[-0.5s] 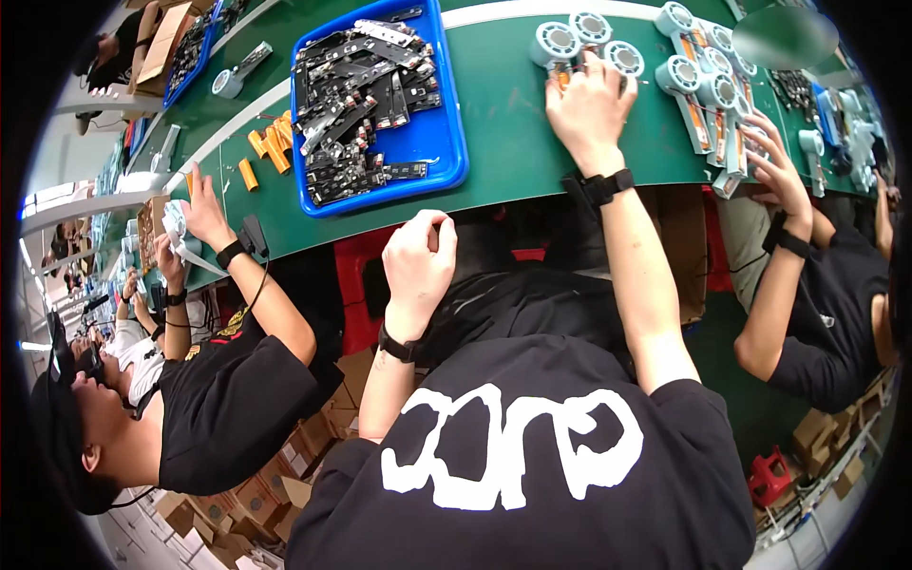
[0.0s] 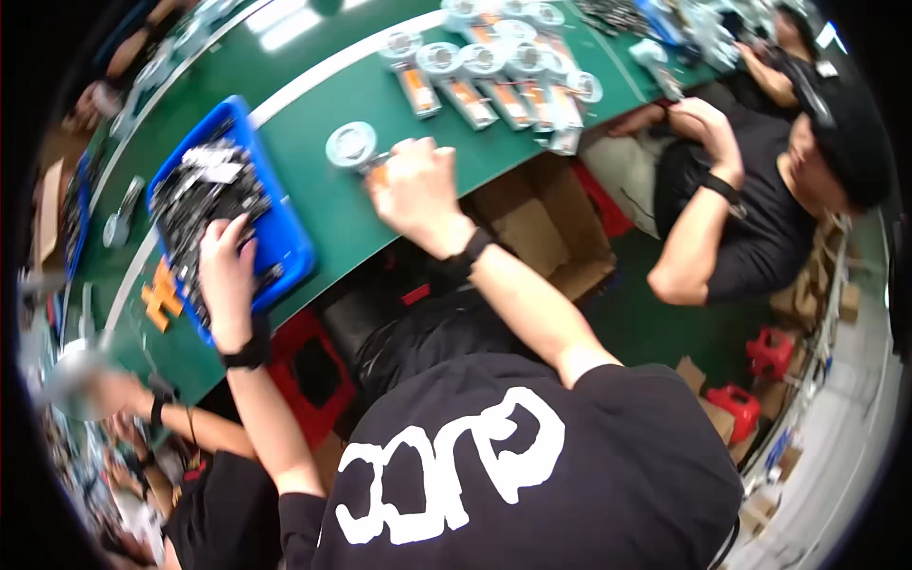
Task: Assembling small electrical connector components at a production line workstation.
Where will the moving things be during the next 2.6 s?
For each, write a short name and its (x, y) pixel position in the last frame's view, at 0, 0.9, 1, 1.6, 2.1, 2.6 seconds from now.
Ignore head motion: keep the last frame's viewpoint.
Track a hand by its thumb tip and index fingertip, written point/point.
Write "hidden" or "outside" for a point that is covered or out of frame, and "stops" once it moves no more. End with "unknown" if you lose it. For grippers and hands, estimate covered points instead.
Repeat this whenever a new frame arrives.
left hand: (247, 238)/(240, 215) (519, 251)/(518, 250) (644, 264)/(630, 259) (681, 208)/(669, 212) (528, 251)/(524, 259) (258, 286)/(251, 279)
right hand: (375, 178)/(396, 169) (704, 251)/(711, 250) (702, 262)/(707, 258) (615, 329)/(623, 319) (547, 276)/(546, 266) (384, 196)/(386, 184)

